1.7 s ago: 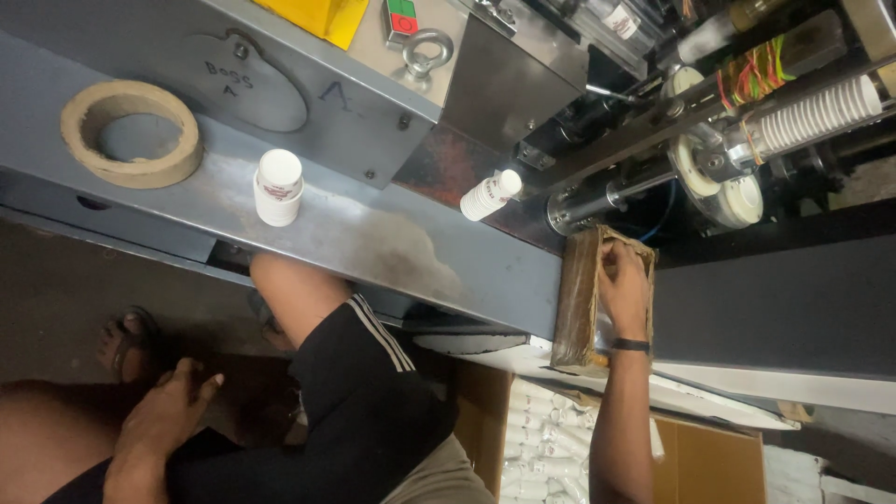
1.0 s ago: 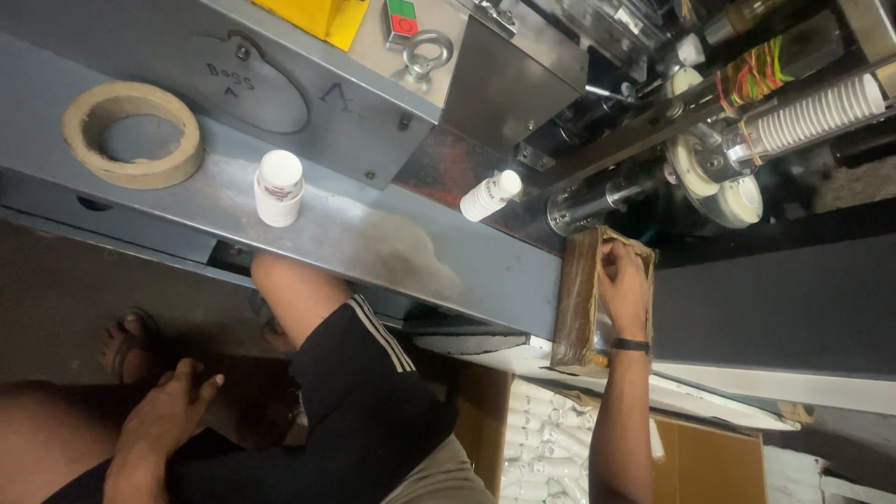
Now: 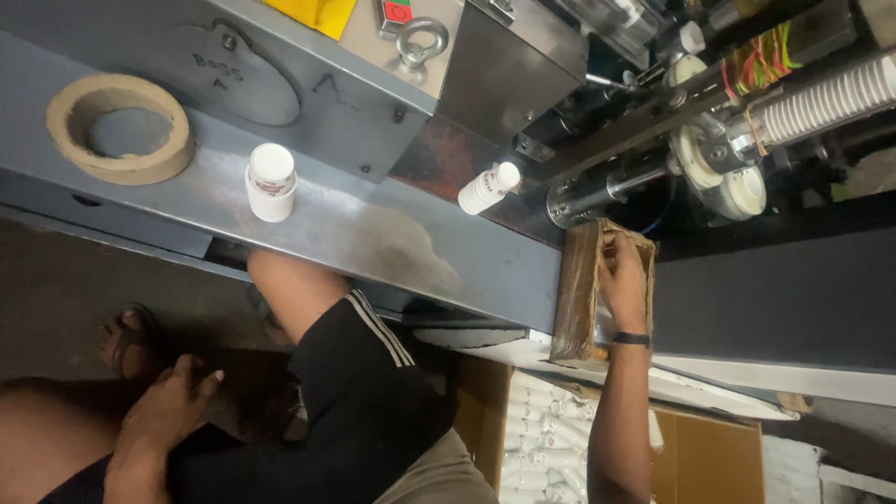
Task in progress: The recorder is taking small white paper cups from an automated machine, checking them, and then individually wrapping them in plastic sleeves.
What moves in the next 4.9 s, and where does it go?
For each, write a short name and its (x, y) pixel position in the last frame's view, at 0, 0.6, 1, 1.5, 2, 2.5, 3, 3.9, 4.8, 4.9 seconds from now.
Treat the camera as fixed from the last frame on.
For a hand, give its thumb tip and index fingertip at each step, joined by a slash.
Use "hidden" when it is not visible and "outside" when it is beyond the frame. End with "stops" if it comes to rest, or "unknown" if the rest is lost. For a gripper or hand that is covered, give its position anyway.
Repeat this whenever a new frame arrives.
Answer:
left hand: (216, 373)/(194, 366) (195, 393)/(164, 384) (192, 395)/(158, 391) (201, 384)/(177, 380) (200, 393)/(175, 383) (201, 390)/(171, 378) (183, 394)/(151, 381) (186, 394)/(151, 386) (196, 385)/(165, 380) (195, 386)/(165, 380)
right hand: (595, 252)/(603, 242) (595, 256)/(602, 246) (604, 255)/(610, 247) (598, 256)/(604, 244) (612, 249)/(619, 245) (604, 240)/(616, 237) (600, 245)/(624, 226) stops

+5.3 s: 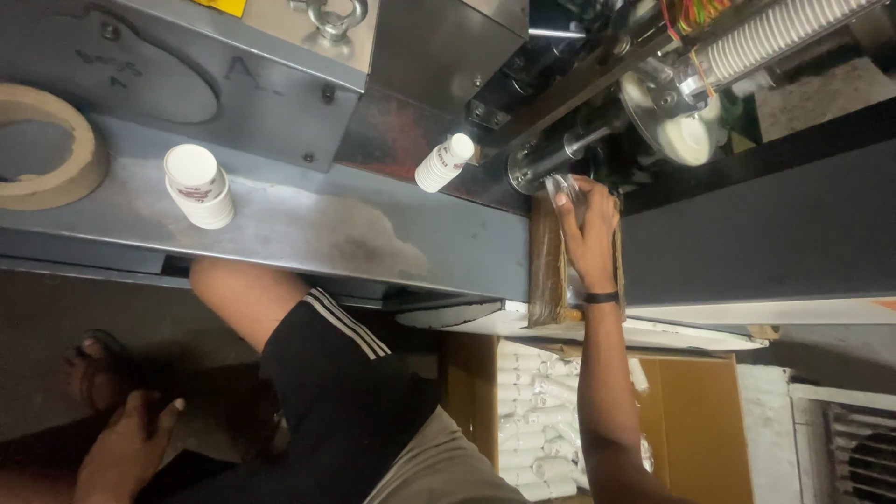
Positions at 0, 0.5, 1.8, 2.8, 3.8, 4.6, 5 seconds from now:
clear plastic sleeve: (561, 192) (560, 199) (564, 232) (257, 357) (233, 387) (238, 393) (216, 313)
left hand: (177, 400)/(148, 402) (179, 399)/(153, 401) (246, 367)/(231, 352) (259, 406)/(253, 401) (232, 395)/(235, 399) (223, 398)/(233, 393) (160, 346)/(171, 356)
right hand: (559, 196)/(573, 184) (559, 202)/(573, 194) (575, 209)/(607, 178) (263, 267)/(281, 260) (219, 383)/(215, 358) (251, 416)/(236, 385) (693, 90)/(766, 63)

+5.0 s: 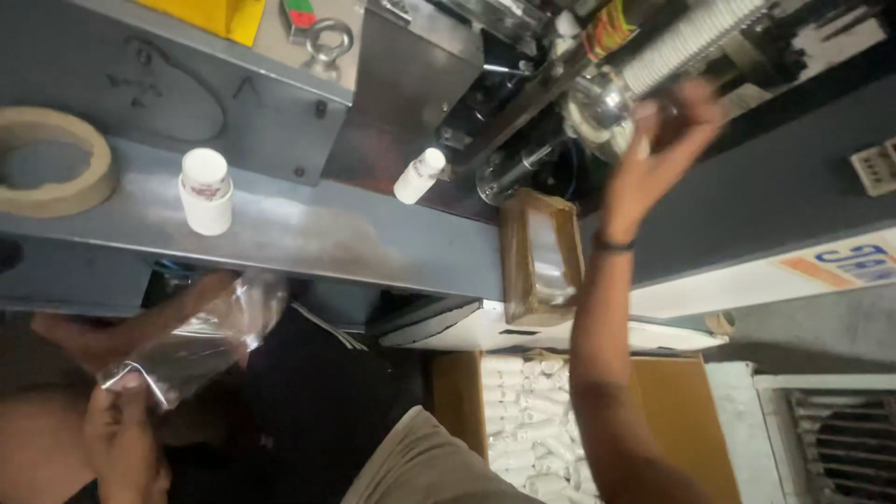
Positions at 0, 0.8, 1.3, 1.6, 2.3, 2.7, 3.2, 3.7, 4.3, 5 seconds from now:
tall stack of white paper cups: (686, 42) (504, 129) (424, 168) (363, 219) (253, 206) (240, 215) (213, 223) (198, 214) stops
short stack of white paper cups: (419, 175) (419, 175) (419, 175) (419, 175) (419, 175) (419, 175) (419, 175) (419, 175) (419, 175) (275, 192)
clear plastic sleeve: (196, 340) (139, 400) (131, 419) (126, 414) (136, 412) (138, 410) (136, 415) (135, 417) (104, 419) (82, 430)
left hand: (139, 377)/(149, 387) (162, 357)/(161, 349) (134, 415)/(142, 413) (125, 413)/(136, 410) (138, 402)/(151, 406) (139, 404)/(151, 407) (135, 407)/(143, 407) (135, 407)/(144, 406) (118, 420)/(123, 424) (94, 430)/(99, 431)
right hand: (616, 111)/(669, 88) outside (452, 232)/(449, 143) (390, 238)/(373, 194) (255, 235)/(275, 154) (250, 243)/(222, 132) (211, 253)/(204, 145) (209, 235)/(209, 120) (399, 174)/(425, 143) (257, 231)/(271, 171)

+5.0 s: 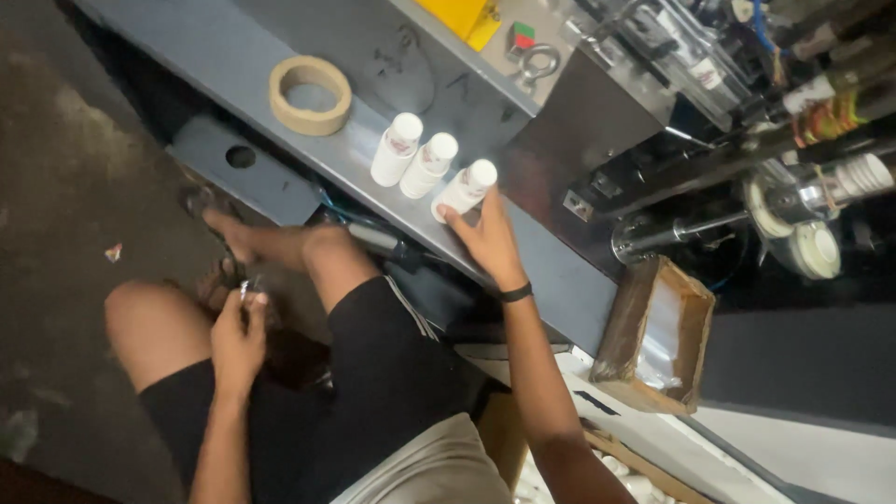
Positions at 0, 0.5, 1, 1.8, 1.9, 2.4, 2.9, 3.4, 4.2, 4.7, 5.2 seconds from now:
short stack of white paper cups: (463, 192) (448, 205) (448, 205) (448, 205) (448, 205) (448, 205) (448, 205) (445, 198) (392, 289) (350, 363) hidden
small stack of a few paper cups: hidden (474, 183) (489, 203) (502, 190) stops
clear plastic sleeve: (252, 293) (287, 292) (298, 291) (302, 347) (270, 360) (349, 307) (371, 309) (454, 149) (454, 326) (350, 354) hidden
left hand: (260, 297)/(258, 301) (292, 289)/(289, 291) (297, 289)/(296, 292) (262, 333)/(270, 332) (160, 334)/(177, 337) (330, 331)/(321, 335) (365, 332)/(349, 341) (427, 236)/(442, 213) (372, 325)/(367, 314) (366, 331)/(362, 320) (403, 411)/(409, 405)
right hand: (444, 212)/(474, 175) (454, 201)/(490, 163) (476, 213)/(506, 189) (335, 356)/(346, 344) (347, 360)/(357, 356) (358, 349)/(360, 339) (381, 343)/(379, 337) (486, 197)/(490, 181) (336, 359)/(348, 343) (372, 323)/(374, 298) (406, 357)/(399, 299)

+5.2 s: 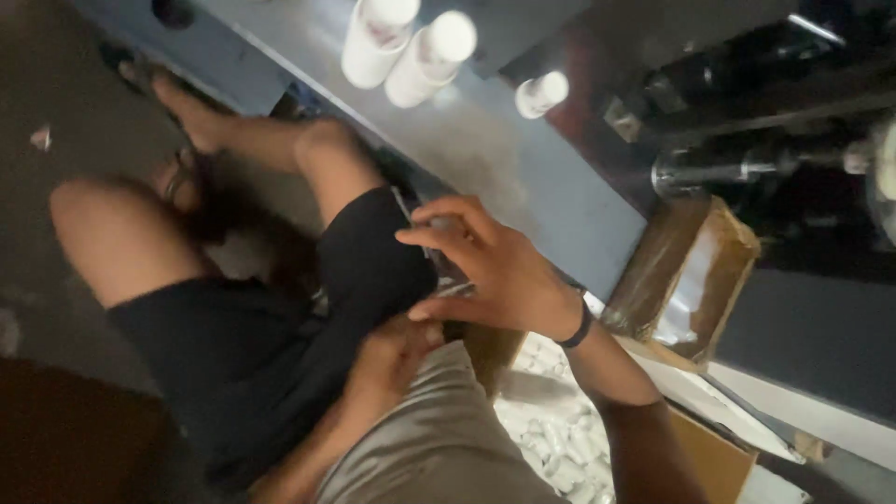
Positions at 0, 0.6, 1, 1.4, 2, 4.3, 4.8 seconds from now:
clear plastic sleeve: (424, 245) (309, 248) (371, 236) (357, 194) outside hidden hidden
left hand: (422, 344)/(430, 337) (235, 256)/(247, 264) (353, 257)/(338, 256) (373, 247)/(373, 248) (412, 141)/(430, 111) (404, 267)/(405, 273) (449, 277)/(436, 269)
right hand: (416, 314)/(408, 239) (398, 226)/(412, 213) (369, 313)/(371, 302) (378, 271)/(386, 257) (466, 84)/(468, 57) unknown

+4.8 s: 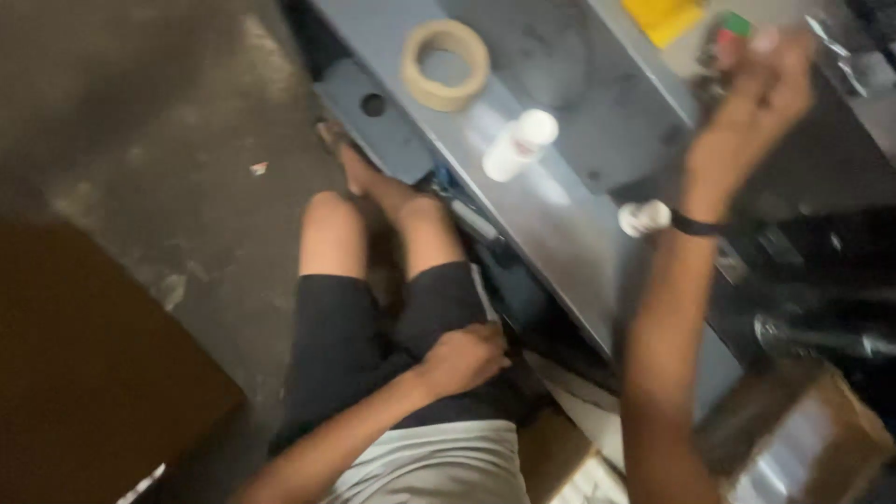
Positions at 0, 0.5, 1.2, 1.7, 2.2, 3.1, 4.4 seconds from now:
left hand: (506, 365)/(495, 355) (470, 317)/(475, 316) (481, 322)/(480, 324) stops
right hand: (771, 41)/(738, 63) (737, 100)/(709, 113) (740, 118)/(703, 119) (737, 121)/(702, 120) stops

